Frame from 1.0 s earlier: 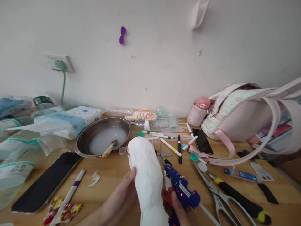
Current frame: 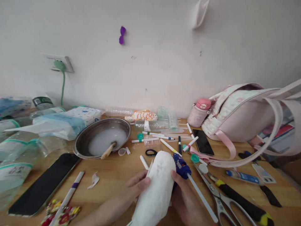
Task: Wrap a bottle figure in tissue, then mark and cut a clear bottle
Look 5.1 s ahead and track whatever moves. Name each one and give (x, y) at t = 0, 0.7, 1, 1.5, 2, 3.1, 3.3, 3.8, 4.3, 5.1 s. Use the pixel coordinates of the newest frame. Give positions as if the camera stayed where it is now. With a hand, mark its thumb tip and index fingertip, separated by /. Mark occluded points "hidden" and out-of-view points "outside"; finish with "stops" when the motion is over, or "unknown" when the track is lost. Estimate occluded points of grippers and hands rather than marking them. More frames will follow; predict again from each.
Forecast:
white tissue-wrapped bottle figure: (156, 190) (162, 189) (164, 187) (166, 187) (172, 184) (175, 187) (174, 187) (176, 187) (173, 189) (172, 189)
left hand: (152, 175)/(160, 172) (151, 206)/(163, 178) (153, 195)/(160, 182) (155, 204)/(157, 185) (151, 188)/(147, 191) (130, 164)/(123, 180) (133, 168)/(131, 179) (144, 183)/(134, 193) (141, 171)/(134, 189) (153, 198)/(152, 180)
right hand: (173, 169)/(167, 166) (178, 166)/(171, 165) (183, 165)/(174, 163) (184, 166)/(177, 164) (196, 164)/(188, 159) (199, 166)/(191, 160) (200, 167)/(189, 160) (198, 169)/(185, 159) (198, 171)/(190, 164) (196, 171)/(188, 164)

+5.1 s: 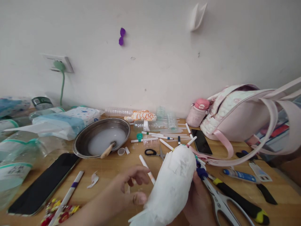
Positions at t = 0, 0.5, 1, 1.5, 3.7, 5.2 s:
white tissue-wrapped bottle figure: (171, 187) (171, 189) (170, 188) (163, 186) (140, 180) (140, 179)
blue hot glue gun: (201, 171) (201, 171) (201, 171) (201, 171) (188, 172) (177, 181)
left hand: (151, 196)/(151, 179) (153, 222)/(160, 196) (155, 201)/(158, 189) (151, 218)/(155, 182) (139, 167)/(142, 158) (141, 165)/(137, 158)
right hand: (194, 169)/(186, 163) (190, 170)/(179, 168) (191, 170)/(183, 164) (184, 169)/(177, 166) (195, 174)/(178, 168) (180, 188)/(166, 199)

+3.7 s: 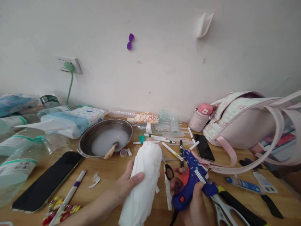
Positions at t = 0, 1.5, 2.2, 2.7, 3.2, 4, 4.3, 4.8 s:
blue hot glue gun: (193, 178) (182, 187) (182, 185) (181, 184) (178, 186) (182, 183) (180, 183) (180, 181)
left hand: (142, 170)/(145, 161) (144, 167)/(139, 161) (145, 167)/(140, 164) (144, 163)/(139, 163) (142, 160)/(136, 160) (137, 157)/(140, 161) (145, 177)/(142, 164) (148, 182)/(142, 161)
right hand: (198, 180)/(181, 173) (183, 194)/(168, 205) (182, 188)/(171, 210) (182, 187)/(172, 215) (179, 188)/(173, 219) (184, 186)/(166, 208) (182, 186)/(164, 207) (183, 183)/(168, 209)

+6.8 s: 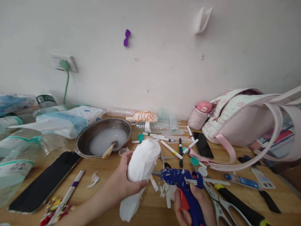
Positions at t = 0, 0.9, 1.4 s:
white tissue-wrapped bottle figure: (140, 171) (138, 160) (138, 159)
left hand: (145, 178)/(136, 155) (133, 167)/(134, 148) (131, 165)/(133, 146)
right hand: (189, 180)/(174, 209) (185, 182)/(169, 208) (183, 180)/(172, 207)

